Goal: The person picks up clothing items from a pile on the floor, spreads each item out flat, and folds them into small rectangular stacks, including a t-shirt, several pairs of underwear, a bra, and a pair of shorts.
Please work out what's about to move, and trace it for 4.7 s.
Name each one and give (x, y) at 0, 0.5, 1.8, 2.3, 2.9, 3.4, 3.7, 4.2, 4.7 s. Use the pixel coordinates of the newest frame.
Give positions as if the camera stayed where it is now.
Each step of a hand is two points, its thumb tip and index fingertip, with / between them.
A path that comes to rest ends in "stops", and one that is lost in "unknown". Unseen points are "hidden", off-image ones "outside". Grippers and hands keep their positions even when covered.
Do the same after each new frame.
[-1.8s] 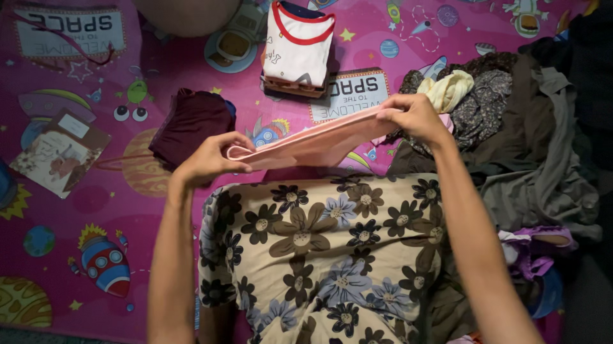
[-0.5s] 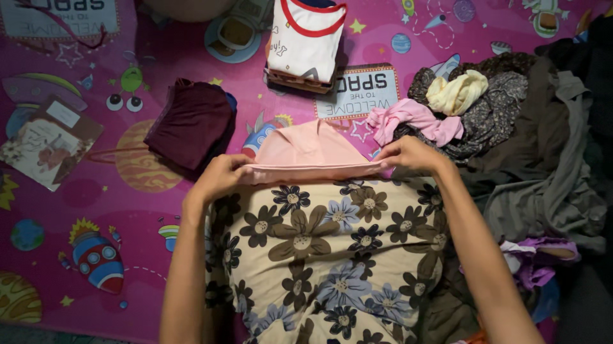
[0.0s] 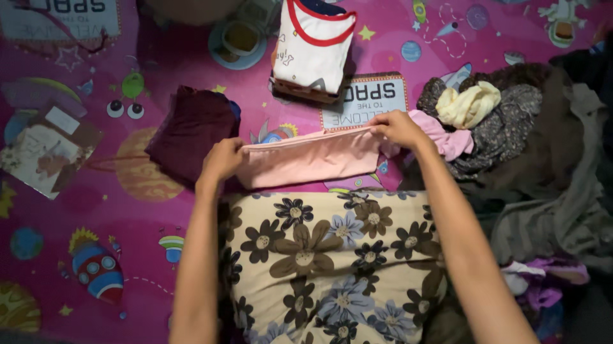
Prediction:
light pink underwear: (311, 159) (314, 152) (312, 157) (304, 153) (296, 157) (300, 158) (265, 152) (187, 138) (189, 142)
left hand: (246, 149)/(245, 146) (264, 141)/(260, 130) (309, 178)/(306, 149) (303, 155)/(289, 129) (274, 161)/(292, 148) (267, 171)/(283, 150) (221, 170)/(240, 154) (171, 166)/(168, 160) (177, 170)/(171, 165)
right hand: (373, 132)/(369, 127) (354, 124)/(351, 111) (319, 184)/(318, 149) (304, 159)/(301, 133) (312, 166)/(310, 148) (332, 145)/(317, 137) (289, 134)/(284, 123) (209, 111)/(208, 97) (212, 115)/(207, 99)

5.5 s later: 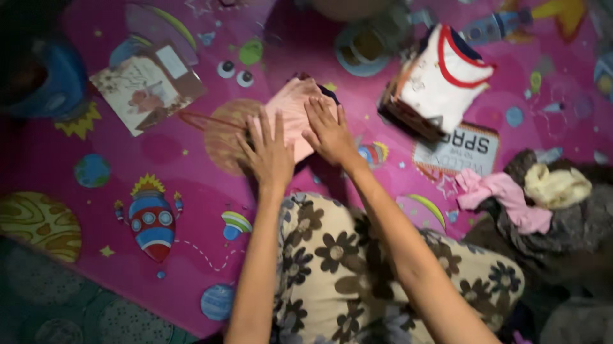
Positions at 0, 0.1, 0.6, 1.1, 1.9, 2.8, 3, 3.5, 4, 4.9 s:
light pink underwear: (295, 115) (299, 116) (312, 107) stops
white and purple bra: outside outside outside outside outside (549, 338) (551, 334) outside outside (530, 338)
grey-green garment: (609, 315) (609, 315) (609, 315) (609, 315) outside (575, 281) stops
left hand: (293, 143)/(277, 113) (295, 144)/(276, 114) (402, 186)/(396, 164) (515, 265)/(517, 252) (563, 334)/(552, 314) (581, 335)/(588, 299) (567, 338)/(580, 316) (564, 339)/(557, 321) (549, 329)/(548, 324) (546, 319)/(527, 324)
right hand: (305, 135)/(308, 104) (321, 144)/(323, 116) (453, 231)/(448, 217) (525, 295)/(525, 282) (531, 340)/(534, 329) (569, 320)/(598, 334) (583, 336)/(596, 328) outside outside outside

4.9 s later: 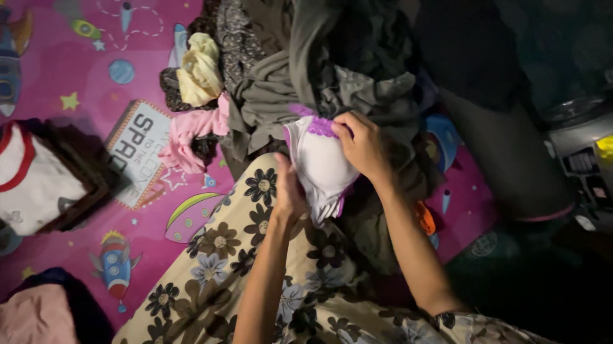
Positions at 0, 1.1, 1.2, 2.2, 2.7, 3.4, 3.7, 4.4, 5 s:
white and purple bra: (318, 161) (230, 187) (211, 195) (154, 269) (163, 245) (154, 255) (154, 256) (110, 320) (103, 309)
left hand: (288, 155)/(315, 150) (209, 206)/(192, 180) (187, 218)/(164, 192) (101, 295)/(107, 271) (108, 298)/(103, 275) (123, 301)/(122, 281) (119, 310)/(116, 291) outside outside
right hand: (334, 126)/(337, 124) (228, 189)/(220, 158) (204, 191)/(191, 159) (130, 279)/(124, 281) (144, 216)/(140, 228) (121, 239)/(121, 234) (127, 234)/(127, 258) outside/(60, 338) (61, 314)/(49, 309)

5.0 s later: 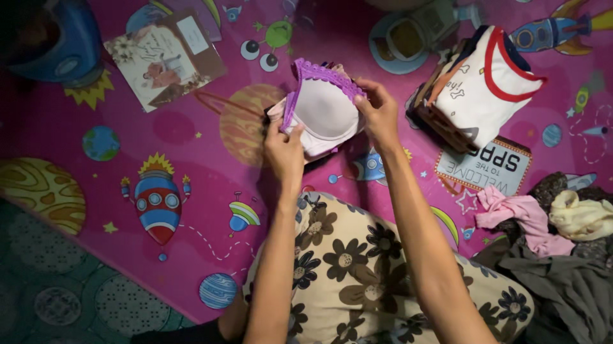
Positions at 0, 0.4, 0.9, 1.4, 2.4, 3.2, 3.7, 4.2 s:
white and purple bra: (322, 109) (317, 97) (327, 98) (338, 128) stops
orange shorts: outside outside outside outside outside outside outside (467, 228)
left hand: (302, 126)/(291, 121) (323, 128)/(313, 99) (329, 134)/(306, 104) (488, 232)/(488, 217) outside outside (604, 314)/outside (498, 234)/(503, 230)
right hand: (356, 98)/(357, 83) (333, 113)/(338, 81) (363, 130)/(370, 102) (531, 276)/(532, 256) outside outside outside (464, 227)/(460, 211)

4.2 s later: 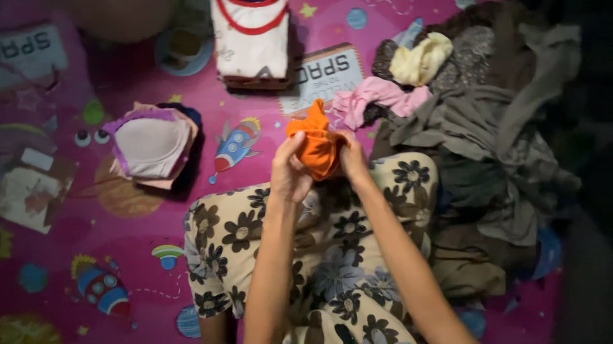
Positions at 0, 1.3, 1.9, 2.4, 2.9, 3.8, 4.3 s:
orange shorts: (315, 143) (269, 148) (271, 144) (309, 117) (289, 117) (283, 125) (276, 122)
left hand: (298, 132)/(310, 126) (257, 160)/(251, 148) (232, 151)/(243, 132) (290, 153)/(295, 129) (269, 173)/(273, 166) (253, 186)/(249, 179) (243, 189)/(243, 177)
right hand: (338, 143)/(329, 133) (322, 140)/(317, 134) (346, 128)/(338, 121) (368, 72)/(357, 67) (273, 134)/(255, 122) (350, 180)/(350, 177) (353, 150)/(351, 146)

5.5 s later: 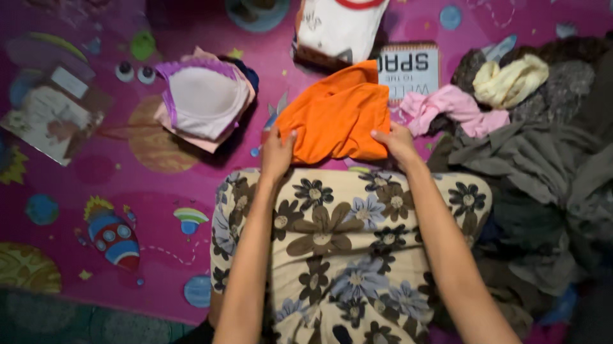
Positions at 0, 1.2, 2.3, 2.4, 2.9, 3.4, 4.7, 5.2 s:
orange shorts: (335, 119) (328, 127) (322, 123) (319, 125) (321, 125) (326, 126) (321, 129) (318, 121)
left hand: (294, 131)/(283, 127) (267, 129)/(259, 133) (265, 134)/(246, 112) (265, 135)/(247, 111) (275, 133)/(251, 109) (276, 128)/(260, 125) (319, 157)/(300, 112) (282, 158)/(286, 134)
right hand: (374, 134)/(373, 125) (381, 127)/(384, 112) (383, 137)/(383, 132) (379, 149)/(380, 145) (361, 139)/(364, 129) (379, 136)/(390, 117) (336, 149)/(353, 112) (359, 161)/(343, 142)

